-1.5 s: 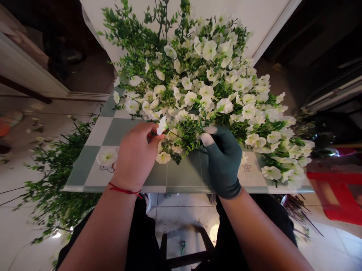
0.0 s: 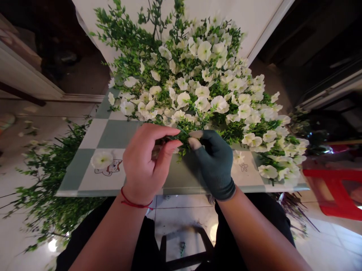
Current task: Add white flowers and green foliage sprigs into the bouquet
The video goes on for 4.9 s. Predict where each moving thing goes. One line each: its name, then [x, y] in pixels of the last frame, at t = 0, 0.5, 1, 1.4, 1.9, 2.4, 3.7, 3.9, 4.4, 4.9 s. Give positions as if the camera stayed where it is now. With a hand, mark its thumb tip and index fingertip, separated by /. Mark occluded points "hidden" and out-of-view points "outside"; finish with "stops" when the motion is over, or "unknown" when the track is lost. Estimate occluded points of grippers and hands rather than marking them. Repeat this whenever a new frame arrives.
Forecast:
leafy green branch with white flowers: [187, 130] [189, 128] [191, 127] [192, 127] [193, 126] [193, 127] [192, 127] [193, 127] [191, 128] [189, 127]
left hand: [177, 140]/[178, 135] [180, 140]/[187, 138] [174, 139]/[184, 138] [171, 139]/[182, 138] [174, 137]/[182, 138] [174, 138]/[182, 140] [172, 140]/[178, 139] stops
right hand: [189, 139]/[190, 136] [189, 140]/[188, 138] [188, 141]/[188, 140] [189, 142]/[186, 140] [191, 144]/[187, 139] [191, 144]/[186, 140] [190, 145]/[183, 142] [191, 145]/[183, 141] [186, 143]/[183, 142] [186, 144]/[186, 139]

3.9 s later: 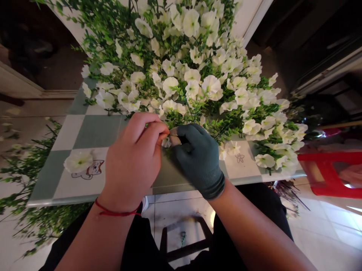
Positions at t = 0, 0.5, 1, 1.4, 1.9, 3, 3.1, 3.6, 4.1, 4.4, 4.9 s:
leafy green branch with white flowers: [181, 118] [178, 119] [176, 118] [178, 117] [182, 116] [181, 117] [180, 117] [173, 117] [173, 121] [174, 123] [178, 124]
left hand: [159, 135]/[165, 134] [159, 135]/[163, 134] [156, 135]/[164, 133] [160, 139]/[166, 132] [161, 138]/[169, 136] [166, 133]/[163, 136] [171, 134]/[165, 137] [165, 130]/[163, 131] [167, 129]/[165, 128] [169, 131]/[167, 127] [171, 132]/[171, 124]
right hand: [180, 139]/[170, 135] [174, 137]/[171, 136] [174, 138]/[173, 132] [179, 133]/[178, 130] [182, 135]/[181, 128] [188, 141]/[183, 137] [188, 142]/[182, 142] [175, 137]/[182, 117] [173, 135]/[180, 126] [172, 135]/[180, 123] [174, 137]/[169, 130]

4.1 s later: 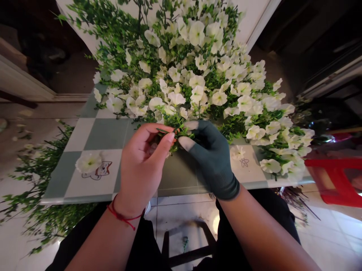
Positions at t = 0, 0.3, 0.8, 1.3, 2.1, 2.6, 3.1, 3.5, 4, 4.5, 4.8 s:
leafy green branch with white flowers: [180, 125] [181, 128] [184, 128] [182, 128] [179, 127] [180, 126] [179, 126] [173, 128] stops
left hand: [174, 133]/[172, 131] [175, 135]/[173, 131] [177, 136]/[177, 128] [174, 139]/[171, 136] [175, 139]/[168, 134] [177, 141]/[160, 139] [171, 141]/[159, 134] [129, 123]/[132, 119] [144, 132]/[146, 134] [121, 123]/[124, 124] [151, 127]/[143, 134]
right hand: [179, 139]/[186, 130] [179, 139]/[186, 127] [180, 141]/[176, 134] [180, 141]/[180, 140] [182, 138]/[183, 131] [182, 138]/[186, 132] [182, 139]/[187, 130] [182, 136]/[187, 128] [186, 137]/[192, 131] stops

